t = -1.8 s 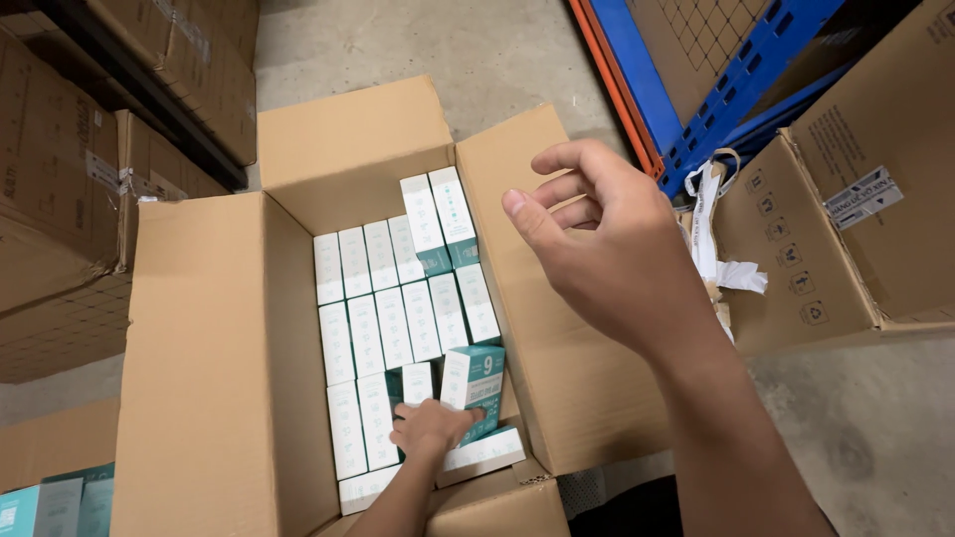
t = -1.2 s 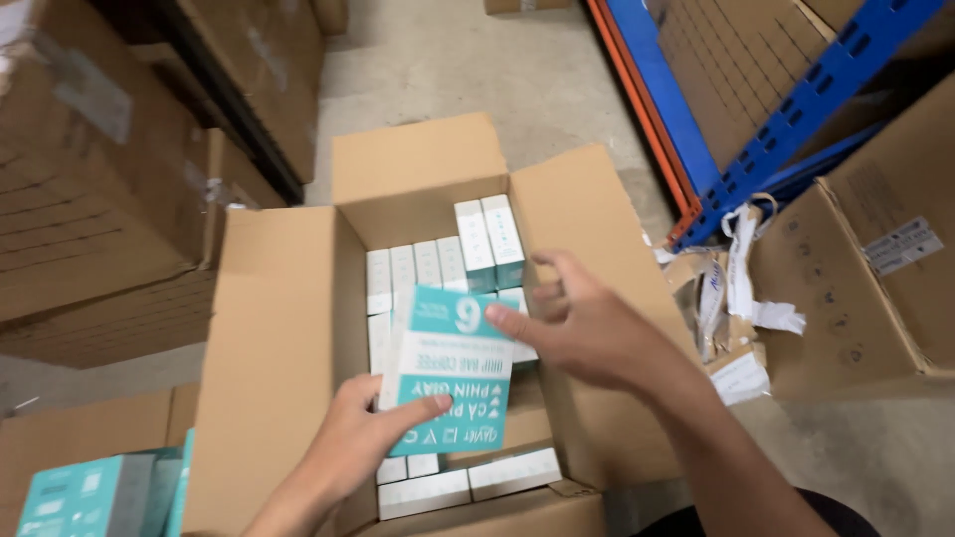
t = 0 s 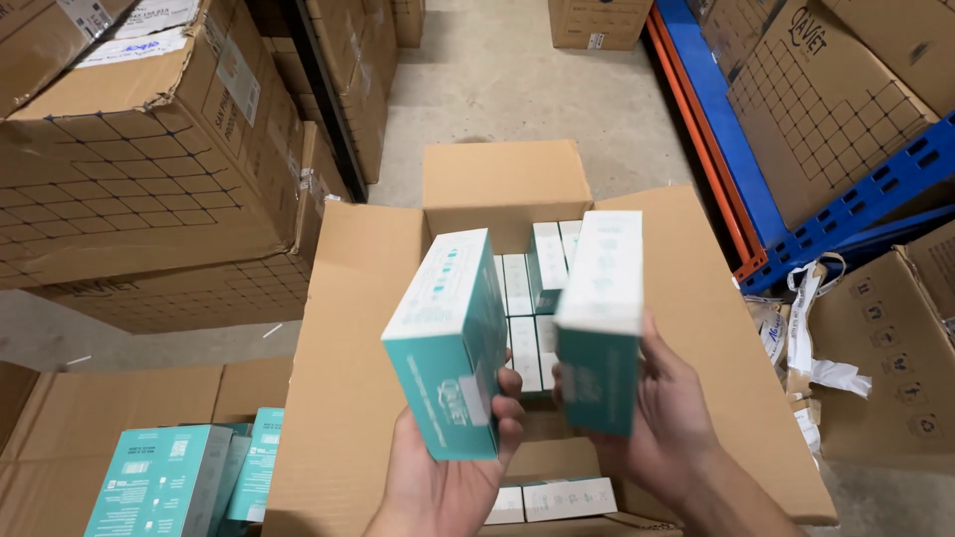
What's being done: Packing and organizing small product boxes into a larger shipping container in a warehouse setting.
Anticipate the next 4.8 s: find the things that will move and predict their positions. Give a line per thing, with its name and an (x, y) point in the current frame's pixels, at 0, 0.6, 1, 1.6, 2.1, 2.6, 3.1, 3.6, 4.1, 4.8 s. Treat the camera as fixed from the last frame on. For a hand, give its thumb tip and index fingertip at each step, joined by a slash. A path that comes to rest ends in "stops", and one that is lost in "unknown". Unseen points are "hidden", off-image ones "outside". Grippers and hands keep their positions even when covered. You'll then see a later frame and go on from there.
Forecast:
teal and white coffee box: (600, 321) (685, 258) (708, 319) (560, 405) (500, 304) (523, 258) stops
teal and white coffee box: (448, 340) (379, 298) (467, 325) (486, 406) (459, 293) (498, 245) (494, 256) stops
teal and white coffee box: (479, 446) (479, 446) (479, 446) (479, 446) (479, 446) (479, 446) (468, 420) (509, 421) (506, 375) (457, 395)
teal and white coffee box: (449, 449) (449, 449) (449, 449) (449, 449) (449, 449) (449, 449) (439, 419) (479, 409) (580, 342) (598, 324)
left hand: (460, 373)/(501, 355) (411, 345)/(356, 316) (444, 379)/(397, 347) (490, 380)/(491, 373) (517, 292)/(440, 297) (543, 240)/(476, 233) (504, 423)/(426, 421) (527, 428)/(460, 425) (483, 404)/(499, 361) (390, 378)/(454, 345)
right hand: (635, 314)/(567, 316) (698, 294)/(702, 246) (712, 378)/(738, 283) (580, 355)/(564, 375) (682, 270)/(670, 257) (776, 218)/(734, 221) (706, 250)/(693, 239) (713, 264)/(700, 260) (552, 401)/(555, 316) (627, 343)/(556, 336)

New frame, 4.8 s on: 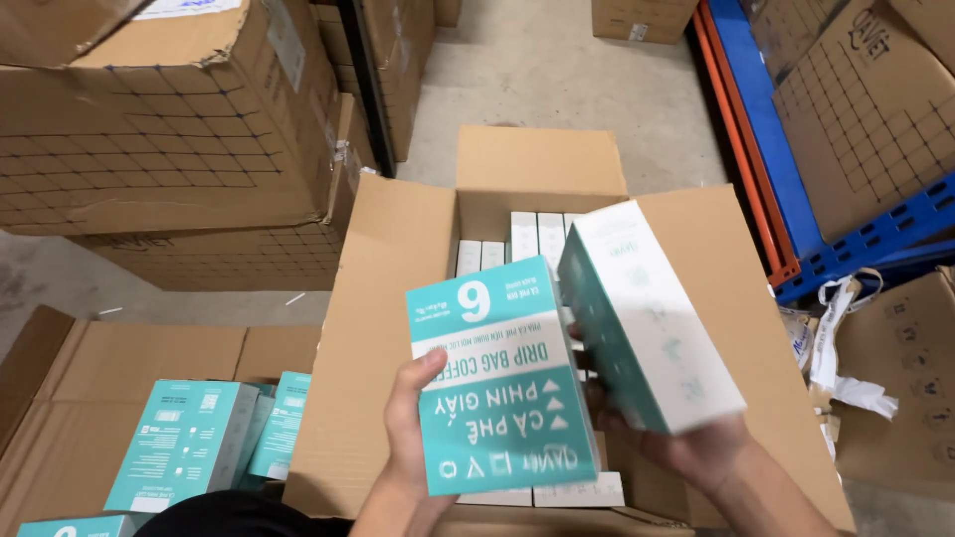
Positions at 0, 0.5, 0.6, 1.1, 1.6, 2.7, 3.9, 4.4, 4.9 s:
teal and white coffee box: (500, 376) (548, 388) (537, 395) (472, 382) (485, 355) (490, 383) (476, 238) stops
teal and white coffee box: (649, 318) (654, 361) (624, 375) (645, 365) (651, 365) (563, 401) (505, 239) (502, 250) (502, 250)
left hand: (436, 353)/(496, 327) (494, 351)/(525, 362) (487, 356)/(521, 364) (429, 351)/(468, 341) (390, 337)/(472, 320) (539, 401)/(503, 369) (529, 255)/(492, 231) (603, 473)/(607, 453) (607, 349)/(556, 333)
right hand: (673, 340)/(597, 328) (692, 338)/(648, 361) (664, 355)/(586, 350) (713, 336)/(662, 336) (722, 334)/(634, 333) (580, 367)/(548, 355) (834, 222)/(785, 210) (857, 231)/(792, 225) (882, 226)/(813, 229)

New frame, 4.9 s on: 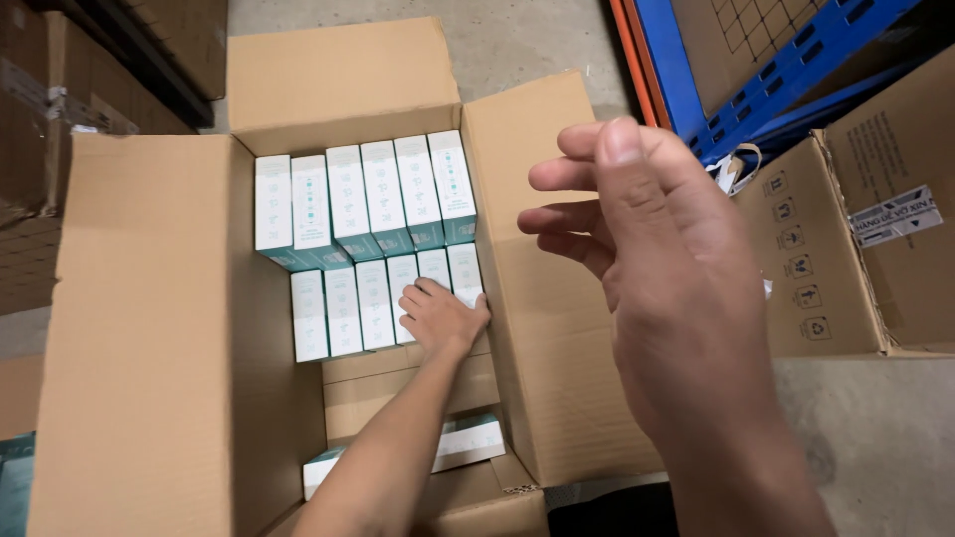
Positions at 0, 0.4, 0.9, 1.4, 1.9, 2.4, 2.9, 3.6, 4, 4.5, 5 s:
teal and white coffee box: (469, 442) (476, 443) (455, 405) (382, 338) (439, 331) (471, 424) (465, 447) stops
teal and white coffee box: (328, 473) (328, 473) (328, 473) (328, 473) (328, 473) (328, 473) (376, 475) (365, 427) (388, 334) (366, 331) (361, 445)
left hand: (483, 296)/(424, 289) (498, 418)/(483, 389) (462, 413)/(447, 400) (360, 350)/(439, 358) (389, 346)/(434, 336) (464, 463)/(454, 421) (382, 472)/(377, 455) (372, 438)/(354, 408) (351, 315)/(402, 327) (352, 340)/(385, 343) (341, 464)/(349, 422)
right hand: (619, 143)/(556, 154) (669, 134)/(586, 146) (650, 141)/(587, 158) (421, 408)/(395, 285) (463, 278)/(455, 278) (507, 277)/(514, 276) (513, 261)/(575, 335) (515, 268)/(508, 275) (506, 282)/(501, 254) (504, 301)/(515, 250) (493, 320)/(510, 251)

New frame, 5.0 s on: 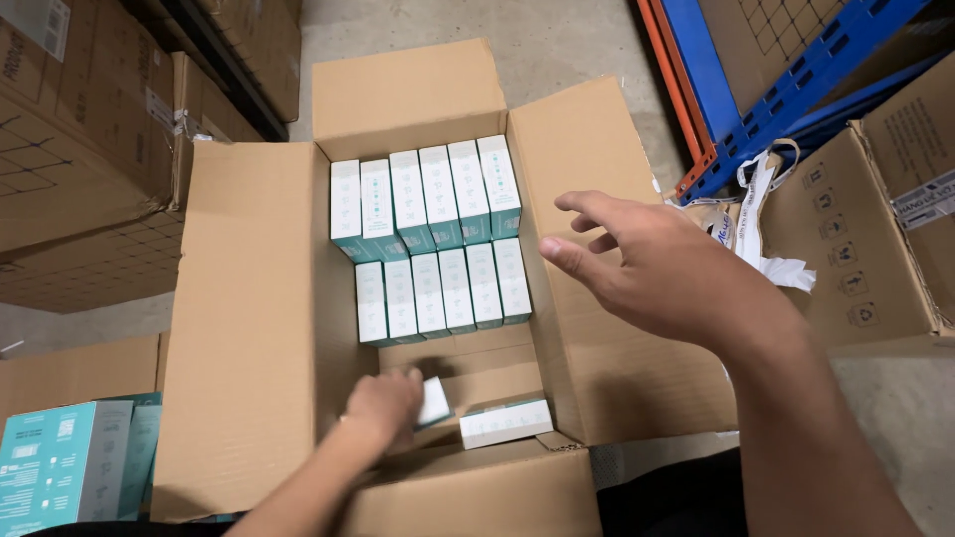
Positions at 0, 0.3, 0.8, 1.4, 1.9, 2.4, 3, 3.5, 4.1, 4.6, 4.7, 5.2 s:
teal and white coffee box: (418, 407) (424, 437) (400, 441) stops
teal and white coffee box: (512, 279) (512, 279) (512, 279) (512, 266) (519, 273) (373, 214) (391, 241) (296, 373) (359, 280) (410, 287) (403, 335) (383, 367)
teal and white coffee box: (483, 285) (483, 285) (483, 285) (502, 230) (517, 247) hidden hidden hidden hidden hidden hidden hidden
left hand: (399, 426)/(405, 391) (421, 448)/(410, 444) (526, 286)/(467, 274) (526, 314)/(473, 286) (534, 310)/(470, 297) (390, 302)/(366, 259) (162, 287)/(246, 251) (187, 298)/(326, 262) (182, 279)/(273, 254) (304, 404)/(153, 193) (311, 407)/(200, 227) (302, 414)/(224, 322)
right hand: (548, 245)/(558, 205) (550, 244)/(562, 204) (552, 225)/(565, 183) (558, 232)/(564, 185) (568, 231)/(573, 187) (458, 239)/(504, 195) (505, 260)/(486, 219) (415, 265)/(361, 283) (442, 225)/(368, 241) (441, 391)/(472, 141) (449, 406)/(447, 179) (427, 420)/(402, 298)

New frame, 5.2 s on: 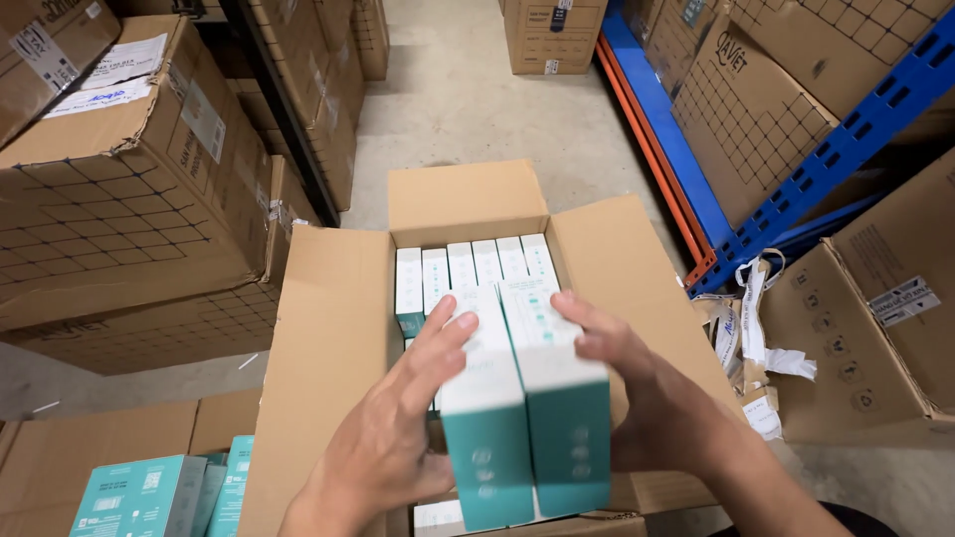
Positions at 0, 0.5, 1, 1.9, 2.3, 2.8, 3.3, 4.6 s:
teal and white coffee box: (557, 395) (542, 412) (534, 388) (548, 362) stops
teal and white coffee box: (483, 406) (486, 417) (496, 384) (524, 356) (525, 373) stops
teal and white coffee box: (496, 356) (496, 356) (496, 356) (496, 356) (494, 355) (495, 362) (506, 389) (530, 423)
teal and white coffee box: (501, 351) (501, 351) (501, 351) (501, 351) (491, 335) (490, 346) (498, 368) (433, 436)
left hand: (457, 444)/(464, 356) (521, 419)/(491, 330) (535, 375)/(495, 373) (532, 358)/(505, 354) (517, 380)/(459, 368) (514, 401)/(461, 382) (520, 398)/(452, 399) (466, 482)/(439, 339)
right hand: (556, 452)/(578, 345) (525, 373)/(525, 308) (558, 363)/(552, 345) (639, 306)/(640, 266) (631, 307)/(631, 269) (636, 317)/(634, 275) (625, 325)/(623, 282) (511, 475)/(515, 331)

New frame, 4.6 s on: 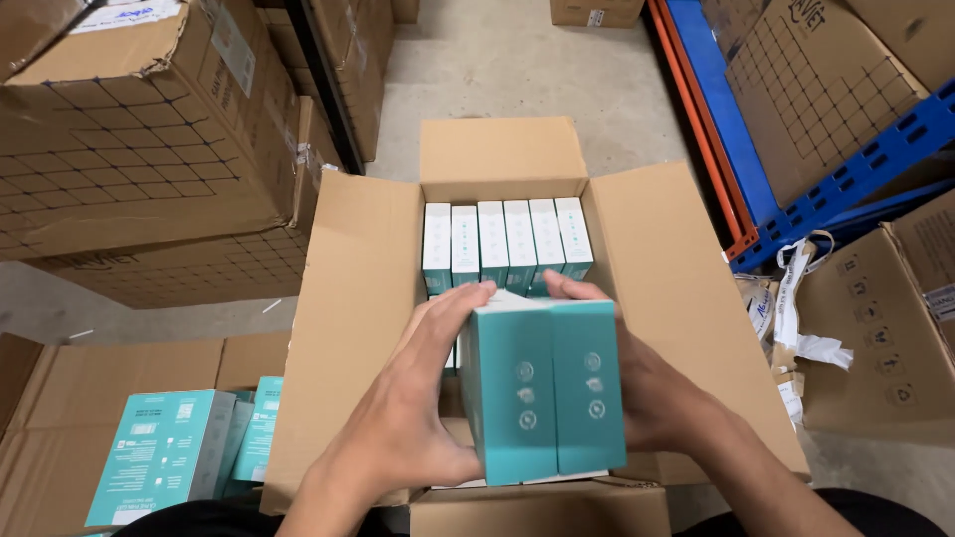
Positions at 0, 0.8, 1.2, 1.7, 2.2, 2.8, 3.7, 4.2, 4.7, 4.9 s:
teal and white coffee box: (548, 338) (548, 338) (548, 338) (548, 338) (548, 338) (548, 338) (555, 342) (571, 310) (563, 328) (556, 330)
teal and white coffee box: (586, 388) (583, 350) (580, 340) (619, 345) (549, 347) (514, 331) (524, 360) stops
teal and white coffee box: (512, 392) (516, 352) (508, 365) (537, 379) (468, 350) (465, 319) (490, 345) stops
left hand: (507, 441)/(490, 292) (498, 468)/(504, 310) (480, 372)/(494, 310) (509, 456)/(489, 307) (407, 365)/(427, 332) (532, 327)/(462, 328) (574, 372)/(564, 293) (560, 368)/(562, 254) (489, 385)/(464, 318) (469, 379)/(447, 350)
right hand: (548, 438)/(566, 291) (598, 491)/(596, 281) (635, 364)/(602, 274) (619, 445)/(646, 332) (539, 485)/(583, 452) (637, 336)/(644, 297) (719, 265)/(722, 238) (692, 273)/(697, 245) (555, 328)/(572, 304) (544, 328)/(576, 304)

